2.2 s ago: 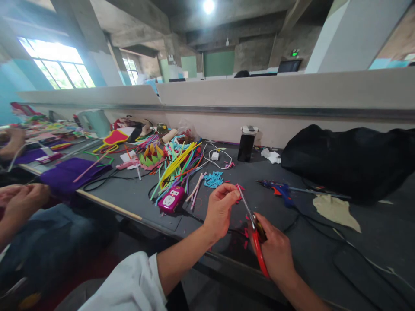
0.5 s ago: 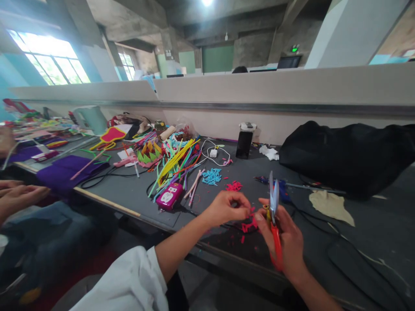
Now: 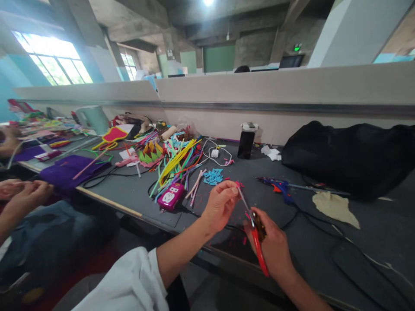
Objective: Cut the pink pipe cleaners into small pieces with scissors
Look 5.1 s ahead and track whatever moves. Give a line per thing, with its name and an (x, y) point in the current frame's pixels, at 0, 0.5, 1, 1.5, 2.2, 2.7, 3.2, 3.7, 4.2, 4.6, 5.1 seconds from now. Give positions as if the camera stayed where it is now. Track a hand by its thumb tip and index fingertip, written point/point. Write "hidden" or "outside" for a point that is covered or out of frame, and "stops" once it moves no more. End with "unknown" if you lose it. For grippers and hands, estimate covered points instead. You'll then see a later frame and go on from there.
red-handled scissors: (253, 225) (253, 225) (259, 224) (287, 227) (281, 227) (275, 217) (270, 217) (260, 219) (257, 216) stops
short pink pipe cleaner piece: hidden hidden hidden hidden (257, 216) (258, 214) (257, 219) (241, 183) (238, 183) stops
left hand: (240, 190)/(238, 192) (241, 191)/(237, 193) (240, 191)/(238, 191) (234, 192)/(237, 191) (254, 215)/(254, 216) (258, 215)/(258, 217) (255, 222)/(257, 224) (243, 188)/(242, 188) (241, 188)/(239, 188) stops
right hand: (247, 222)/(249, 211) (249, 222)/(250, 212) (253, 222)/(253, 212) (274, 222)/(273, 216) (268, 224)/(269, 215) (263, 213)/(262, 204) (262, 217)/(258, 205) (253, 216)/(255, 206) (258, 218)/(255, 206) stops

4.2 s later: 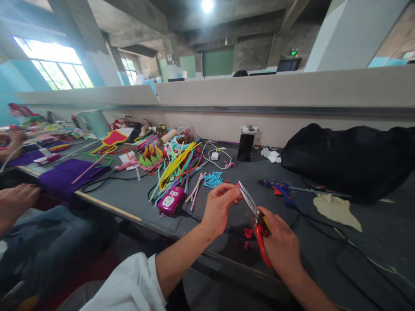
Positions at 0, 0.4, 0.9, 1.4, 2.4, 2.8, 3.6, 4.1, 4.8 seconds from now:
red-handled scissors: (258, 219) (257, 220) (257, 221) (269, 225) (270, 224) (256, 227) (256, 227) (256, 227) (271, 226)
short pink pipe cleaner piece: (239, 187) (238, 186) (238, 188) (245, 197) (244, 192) (239, 189) (237, 188) (237, 188) (255, 223)
left hand: (242, 191)/(240, 192) (240, 191)/(239, 192) (239, 191)/(238, 193) (246, 202)/(245, 202) (245, 199)/(245, 199) (241, 194)/(238, 194) (240, 194)/(238, 195) (240, 193)/(237, 195) (255, 230)/(253, 227)
right hand: (259, 221)/(257, 210) (260, 222)/(257, 210) (260, 224)/(255, 211) (260, 221)/(262, 209) (258, 220)/(261, 208) (250, 224)/(252, 213) (253, 226)/(251, 215) (257, 228)/(252, 216) (261, 224)/(262, 210)

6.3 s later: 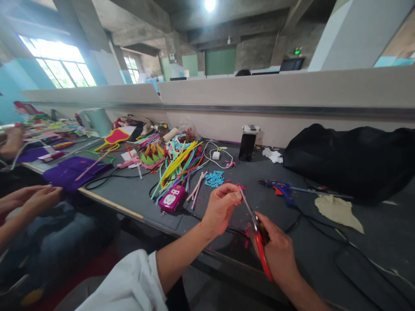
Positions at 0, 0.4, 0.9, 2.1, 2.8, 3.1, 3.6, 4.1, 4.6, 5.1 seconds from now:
red-handled scissors: (256, 228) (256, 228) (279, 226) (269, 223) (256, 228) (256, 228) (254, 227) (281, 222) (279, 223) (282, 219)
short pink pipe cleaner piece: (239, 188) (240, 187) (255, 210) (244, 192) (239, 187) (240, 186) (240, 187) (254, 205) (260, 226) (256, 202)
left hand: (243, 195)/(241, 196) (243, 195)/(241, 195) (255, 216)/(254, 215) (245, 198)/(243, 198) (242, 194)/(240, 196) (243, 195)/(241, 195) (243, 195)/(241, 196) (252, 212)/(253, 211) (260, 226)/(258, 226) (252, 207)/(253, 209)
right hand: (251, 226)/(252, 215) (253, 227)/(252, 216) (264, 221)/(265, 210) (259, 219)/(260, 209) (251, 226)/(252, 216) (250, 226)/(251, 216) (250, 227)/(247, 221) (265, 217)/(266, 207) (267, 218)/(266, 206) (266, 215)/(265, 205)

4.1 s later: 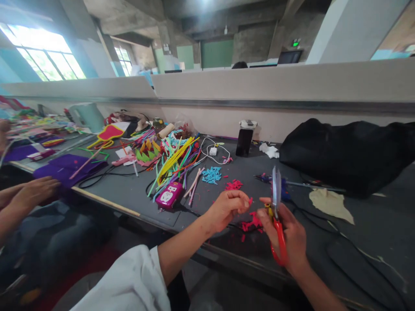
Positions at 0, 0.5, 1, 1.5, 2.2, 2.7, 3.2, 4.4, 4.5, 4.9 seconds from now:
red-handled scissors: (276, 217) (274, 218) (278, 214) (251, 225) (252, 226) (252, 226) (275, 219) (272, 216) (264, 219) (251, 226)
short pink pipe cleaner piece: (250, 201) (256, 221) (252, 198) (234, 183) (236, 186) (236, 186) (250, 204) (249, 198) (240, 189) (236, 183)
left hand: (249, 208)/(249, 207) (256, 222)/(254, 222) (249, 203)/(249, 205) (236, 190)/(235, 191) (239, 194)/(236, 193) (238, 193)/(237, 192) (249, 209)/(248, 207) (248, 202)/(247, 204) (242, 194)/(240, 195) (237, 190)/(235, 192)
right hand: (261, 212)/(262, 202) (263, 214)/(262, 202) (262, 210)/(261, 200) (244, 222)/(244, 212) (244, 223)/(244, 214) (243, 223)/(241, 218) (260, 215)/(259, 206) (258, 212)/(259, 203) (252, 216)/(251, 207) (242, 223)/(242, 216)

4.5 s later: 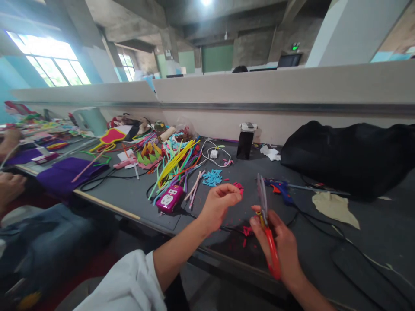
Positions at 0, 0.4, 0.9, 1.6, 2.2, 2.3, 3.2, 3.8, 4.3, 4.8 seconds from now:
red-handled scissors: (266, 224) (253, 231) (253, 229) (258, 232) (242, 270) (244, 280) (297, 241) (280, 218) (275, 216) (279, 215)
left hand: (243, 197)/(241, 198) (238, 194)/(236, 195) (239, 195)/(237, 196) (237, 189)/(235, 190) (236, 194)/(237, 196) (242, 206)/(244, 207) (248, 244)/(243, 244) (262, 214)/(257, 215) (254, 225)/(264, 217) (260, 220)/(256, 221)
right hand: (253, 220)/(253, 210) (243, 227)/(244, 220) (245, 226)/(245, 218) (248, 227)/(248, 220) (249, 271)/(235, 254) (255, 280)/(237, 261) (282, 235)/(279, 223) (263, 217)/(265, 202) (263, 219)/(262, 203) (267, 217)/(265, 202)

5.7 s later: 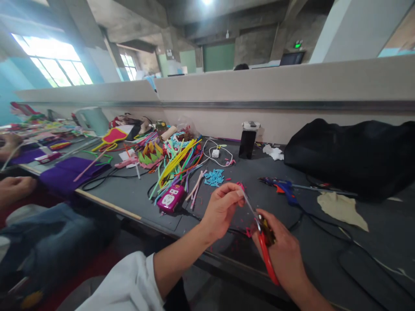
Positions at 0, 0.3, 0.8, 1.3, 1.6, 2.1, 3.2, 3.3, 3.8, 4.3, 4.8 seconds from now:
red-handled scissors: (260, 229) (259, 226) (258, 225) (258, 224) (258, 225) (258, 224) (280, 225) (282, 224) (277, 221) (255, 230) (255, 229)
short pink pipe cleaner piece: (242, 188) (240, 187) (240, 186) (240, 187) (240, 187) (240, 187) (260, 228) (262, 228) (253, 202) (238, 187) (238, 186)
left hand: (244, 193)/(242, 194) (241, 192)/(239, 193) (242, 193)/(240, 195) (242, 193)/(241, 196) (242, 193)/(241, 196) (242, 194)/(241, 195) (261, 225)/(258, 226) (261, 224)/(259, 226) (251, 206)/(251, 208) (240, 193)/(237, 195) (241, 194)/(239, 195)
right hand: (258, 228)/(255, 213) (256, 228)/(254, 213) (257, 228)/(255, 214) (261, 229)/(254, 214) (259, 228)/(255, 213) (261, 228)/(255, 214) (267, 219)/(266, 208) (268, 218)/(268, 207) (262, 217)/(262, 206) (249, 228)/(252, 214) (250, 228)/(253, 215)

